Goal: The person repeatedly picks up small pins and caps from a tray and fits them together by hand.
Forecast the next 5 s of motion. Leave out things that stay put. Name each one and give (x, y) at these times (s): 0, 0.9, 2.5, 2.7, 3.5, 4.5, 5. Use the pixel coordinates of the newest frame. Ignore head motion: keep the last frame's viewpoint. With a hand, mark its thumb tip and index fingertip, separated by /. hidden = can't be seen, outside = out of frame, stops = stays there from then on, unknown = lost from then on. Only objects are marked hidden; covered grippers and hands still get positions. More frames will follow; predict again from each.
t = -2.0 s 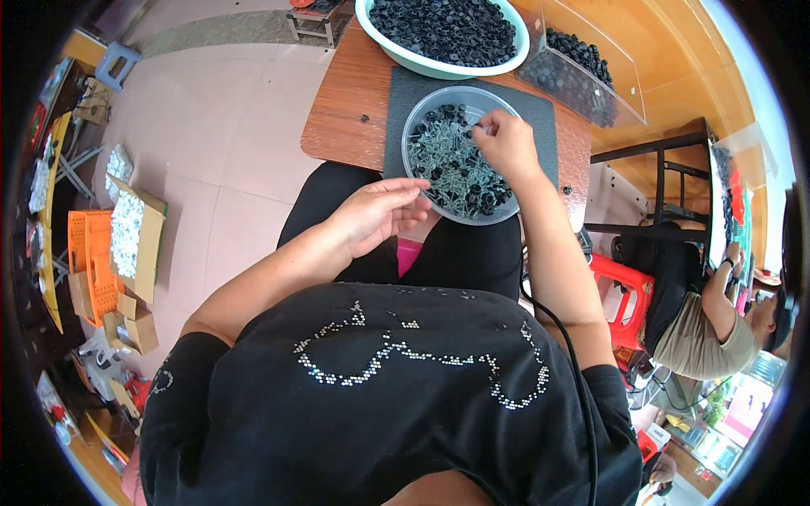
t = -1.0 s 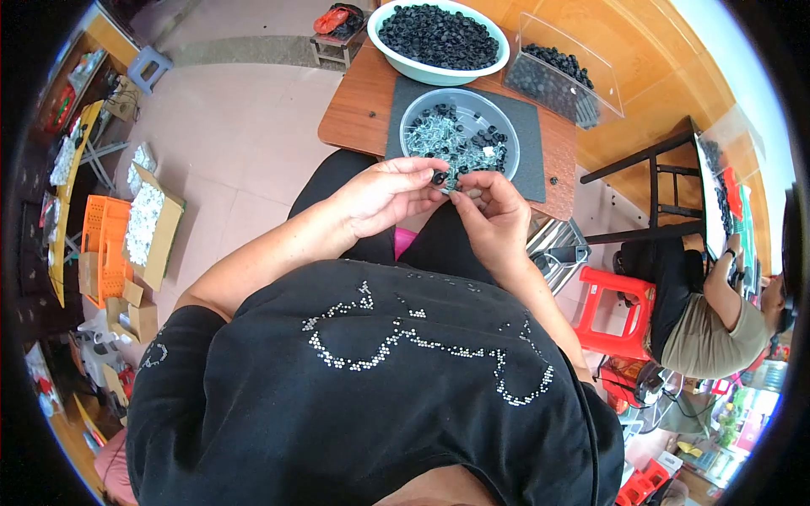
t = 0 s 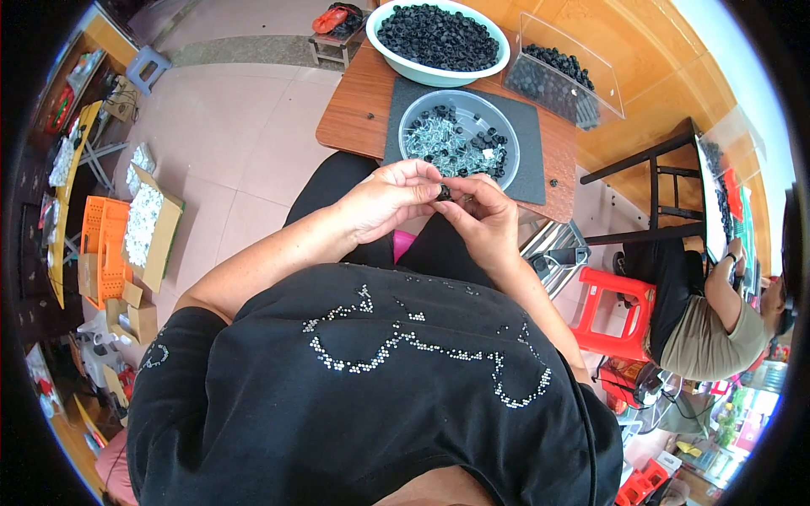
small black plastic cap: (443, 192) (460, 192) (456, 182) hidden hidden hidden hidden
small black plastic cap: (445, 194) (462, 193) (458, 184) hidden hidden hidden hidden
small black plastic cap: hidden hidden hidden hidden (447, 142) (417, 163) (427, 161)
thin metal pin: hidden hidden hidden hidden hidden (470, 143) (443, 161)
left hand: (437, 178)/(445, 178) (459, 199)/(463, 190) (445, 196)/(458, 171) (418, 183)/(426, 155) (425, 169)/(432, 164) (416, 159)/(418, 158) (423, 154)/(432, 154)
right hand: (442, 202)/(448, 178) (468, 199)/(471, 184) (459, 185)/(461, 181) (520, 125)/(522, 125) (455, 142)/(459, 135) (479, 135)/(478, 136) (454, 163)/(449, 151)

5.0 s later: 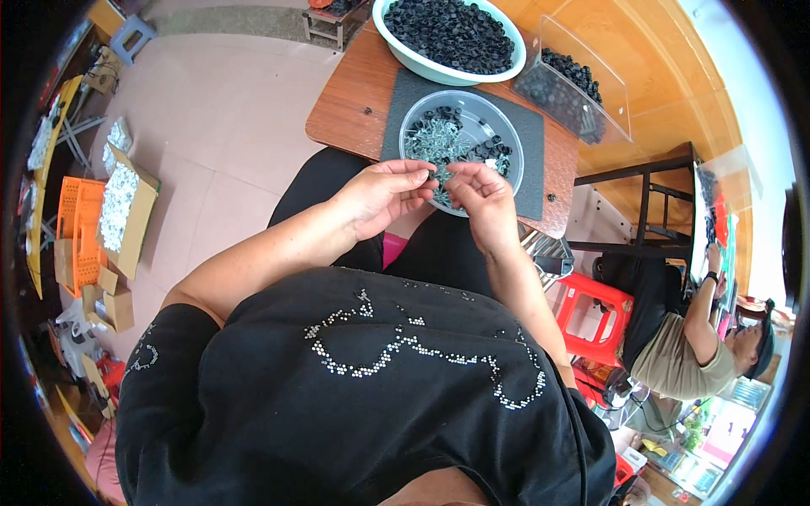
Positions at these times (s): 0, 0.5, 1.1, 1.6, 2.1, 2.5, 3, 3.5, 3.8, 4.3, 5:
small black plastic cap: (429, 175) (438, 187) (442, 193) (434, 189) (418, 184) (425, 175) (441, 187) (442, 196) (442, 195) (449, 202) (453, 202)
thin metal pin: (445, 175) (450, 187) (444, 193) (438, 192) (440, 193) (442, 194) (444, 195) hidden hidden hidden hidden
small black plastic cap: hidden hidden hidden hidden hidden (479, 139) (458, 191) (464, 206) (459, 206) stops
left hand: (426, 167)/(435, 166) (432, 177)/(445, 176) (438, 185)/(448, 183) (430, 181)/(439, 178) (414, 181)/(426, 178) (422, 172)/(434, 169) (436, 178)/(450, 180) (444, 198)/(456, 183) (442, 199)/(454, 180) (445, 200)/(459, 185) (448, 201)/(461, 186)
right hand: (458, 178)/(454, 164) (465, 185)/(464, 176) (454, 194)/(454, 186) (445, 192)/(447, 179) (501, 142)/(498, 136) (483, 146)/(485, 136) (458, 195)/(468, 182) (471, 213)/(472, 201) (464, 213)/(470, 202) (459, 211)/(466, 201) (455, 210)/(466, 197)

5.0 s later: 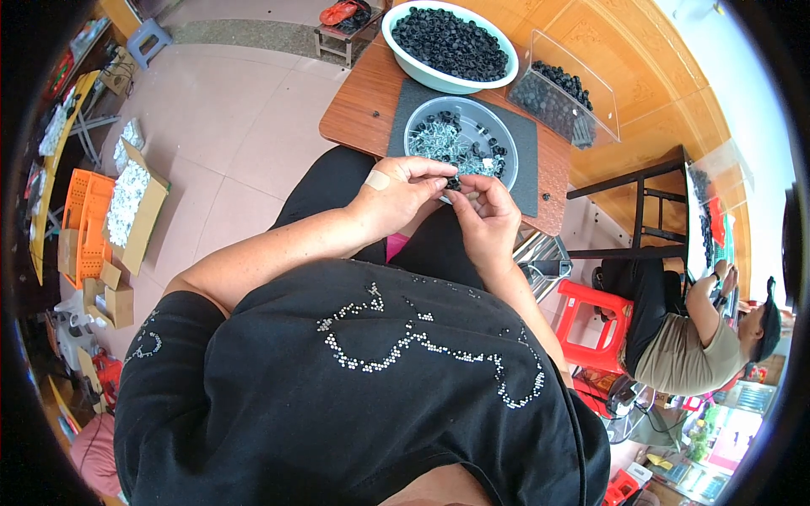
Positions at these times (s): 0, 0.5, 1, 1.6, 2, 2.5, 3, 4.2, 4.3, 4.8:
small black plastic cap: (453, 183) (453, 187) (452, 196) (455, 203) (455, 202) (453, 199) (449, 195) hidden hidden hidden
small black plastic cap: (456, 186) (456, 188) (455, 196) (456, 205) (456, 203) (454, 201) (450, 196) hidden hidden hidden
left hand: (449, 180)/(460, 170) (450, 181)/(457, 176) (450, 187)/(460, 185) (449, 198)/(460, 195) (450, 197)/(463, 194) (452, 196)/(465, 193) (445, 194)/(455, 188) (421, 183)/(435, 169) (420, 182)/(434, 169) (414, 183)/(427, 174)
right hand: (455, 192)/(465, 180) (451, 197)/(459, 178) (452, 201)/(464, 192) (453, 210)/(466, 201) (454, 210)/(468, 196) (455, 207)/(465, 198) (448, 200)/(456, 194) (466, 187)/(468, 188) (505, 151)/(504, 153) (483, 140)/(487, 137)

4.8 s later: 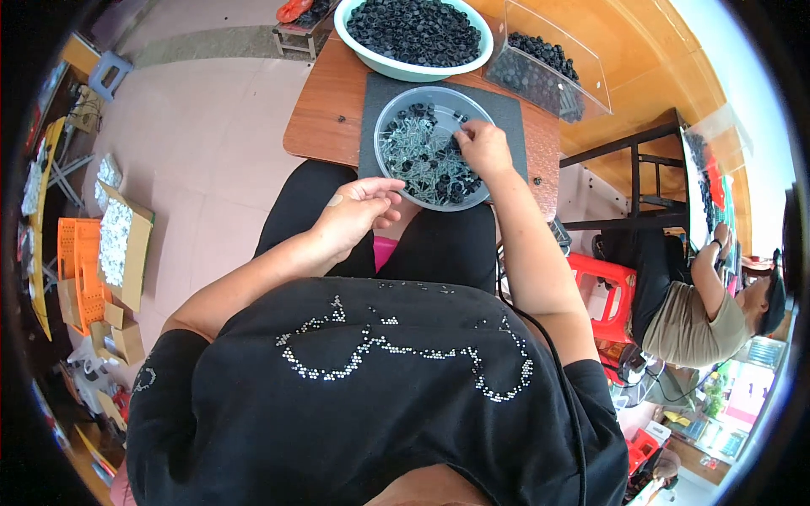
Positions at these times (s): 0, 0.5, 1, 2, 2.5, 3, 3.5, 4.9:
small black plastic cap: hidden (404, 189) (396, 195) (407, 182) (423, 172) (422, 169) (428, 178) (404, 188)
thin metal pin: hidden hidden hidden (443, 156) (433, 168) (434, 168) (429, 183) hidden
left hand: (392, 196)/(406, 183) (402, 183)/(412, 179) (396, 184)/(405, 190) (405, 174)/(413, 173) (422, 168)/(426, 169) (416, 159)/(425, 159) (423, 172)/(428, 171) (396, 180)/(408, 181)
right hand: (464, 132)/(469, 128) (414, 189)/(415, 178) (470, 139)/(468, 136) (450, 156)/(448, 149) (445, 171)/(441, 160) (448, 173)/(444, 166) (445, 182)/(441, 175) (475, 126)/(478, 124)

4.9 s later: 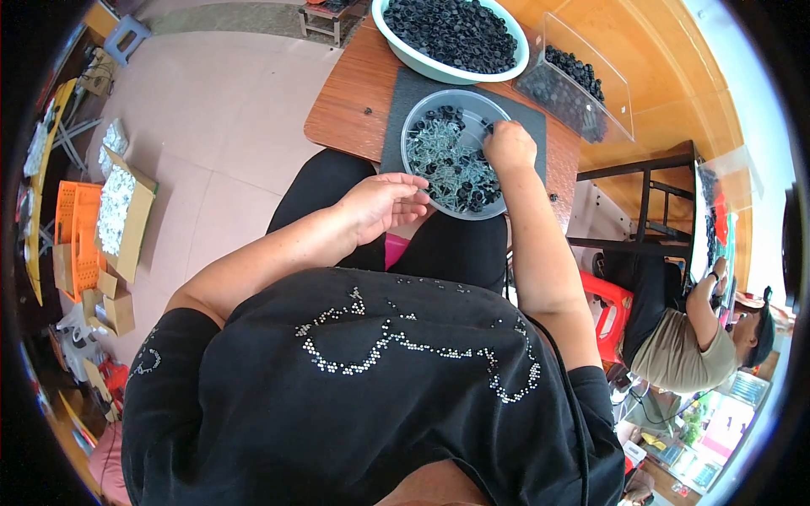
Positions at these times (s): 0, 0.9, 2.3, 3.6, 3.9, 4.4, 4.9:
small black plastic cap: (424, 190) (454, 191) (464, 201) (460, 206) (464, 216) (464, 222) (466, 200)
small black plastic cap: (490, 128) (475, 197) (470, 206) (464, 210) (465, 218) (467, 222) (467, 200)
left hand: (417, 181)/(429, 182) (448, 184)/(462, 176) (454, 192)/(470, 184) (454, 197)/(467, 191) (456, 201)/(461, 200) (459, 211)/(461, 211) (441, 200)/(450, 198)
right hand: (499, 134)/(501, 131) (476, 204)/(480, 186) (470, 213)/(484, 202) (462, 218)/(477, 210) (459, 224)/(471, 201) (460, 230)/(473, 217) (464, 203)/(472, 198)

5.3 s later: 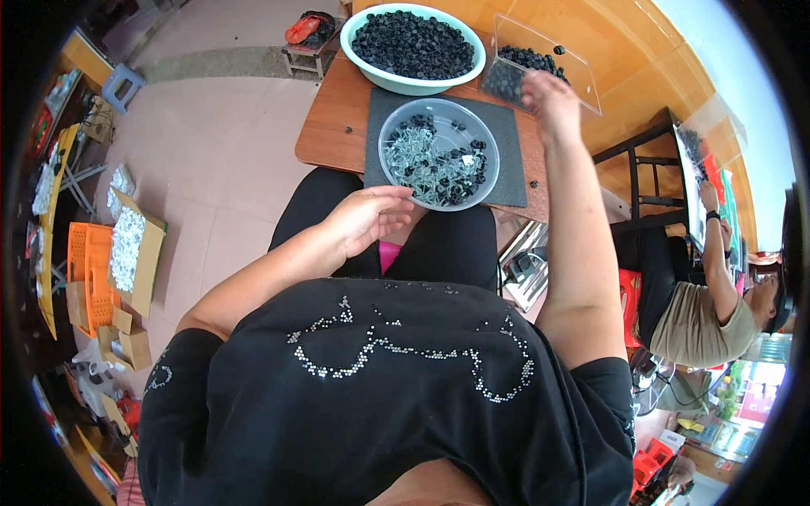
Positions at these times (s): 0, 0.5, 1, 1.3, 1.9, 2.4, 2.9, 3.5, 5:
small black plastic cap: hidden (455, 150) (419, 193) (418, 199) (405, 190) (408, 194) (410, 198) (413, 196) (424, 159)
thin metal pin: hidden hidden hidden hidden hidden hidden hidden (479, 169) (450, 164)
left hand: (402, 193)/(414, 189) (400, 190)/(411, 186) (415, 181)/(422, 185) (419, 183)/(423, 182) (406, 177)/(412, 177) (408, 185)/(415, 183) (412, 189)/(419, 187) (415, 184)/(422, 184) (424, 151)/(430, 148)
right hand: (526, 79)/(526, 77) (456, 155)/(459, 145) (423, 198)/(429, 190) (429, 194)/(430, 190) (445, 187)/(446, 178) (462, 171)/(464, 171) (456, 185)/(456, 178) (485, 166)/(487, 163) (459, 159)/(463, 159)

